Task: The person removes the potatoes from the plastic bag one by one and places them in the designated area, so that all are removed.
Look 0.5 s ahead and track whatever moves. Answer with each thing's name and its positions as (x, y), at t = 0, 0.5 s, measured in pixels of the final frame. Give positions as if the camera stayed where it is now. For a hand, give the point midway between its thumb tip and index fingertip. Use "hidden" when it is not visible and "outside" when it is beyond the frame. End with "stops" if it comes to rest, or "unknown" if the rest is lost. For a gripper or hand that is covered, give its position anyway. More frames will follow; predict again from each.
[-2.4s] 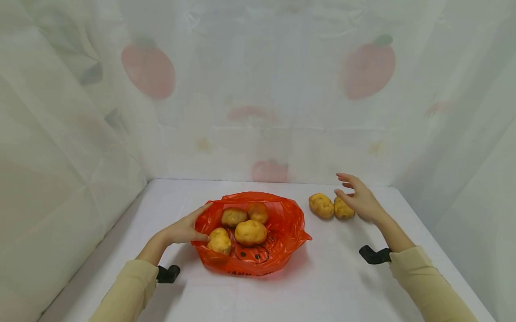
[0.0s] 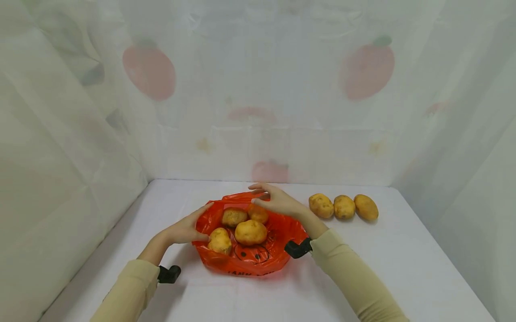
right hand: (244, 196) (245, 206)

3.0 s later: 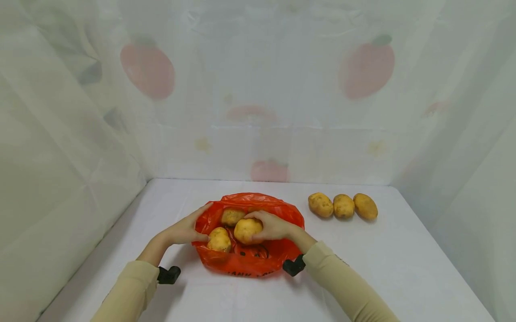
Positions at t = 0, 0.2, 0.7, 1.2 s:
large oval yellow potato: (249, 231) (250, 228) (250, 224) (254, 211)
right hand: (240, 230) (242, 227) (241, 223) (247, 209)

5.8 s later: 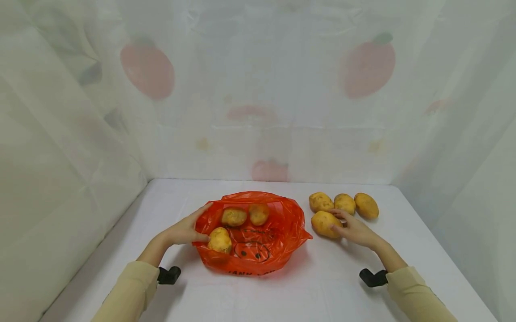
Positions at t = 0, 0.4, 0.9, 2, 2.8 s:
right hand: (327, 219) (330, 216) (325, 209) (291, 198) (257, 193)

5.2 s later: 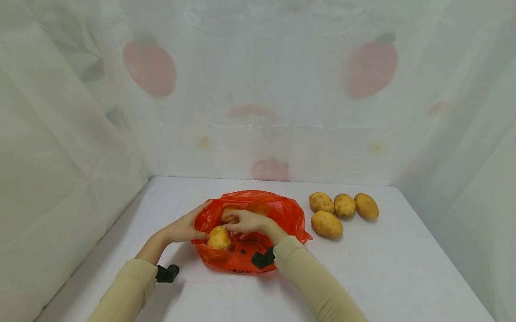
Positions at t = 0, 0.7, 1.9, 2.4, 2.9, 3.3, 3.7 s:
plump yellow potato with dark spots: (219, 239) (219, 239) (222, 237) (230, 233) (236, 223) (242, 215) (253, 206)
right hand: (216, 225) (212, 234) (213, 235) (219, 228) (226, 219) (232, 211) (241, 200)

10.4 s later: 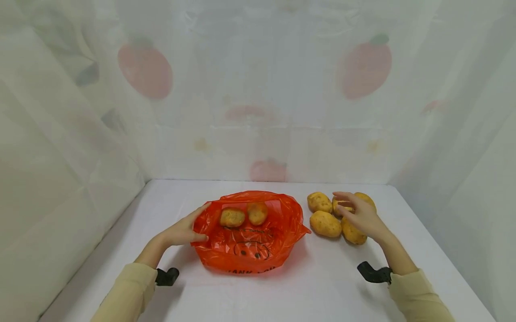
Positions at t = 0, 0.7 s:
right hand: (329, 202) (299, 193)

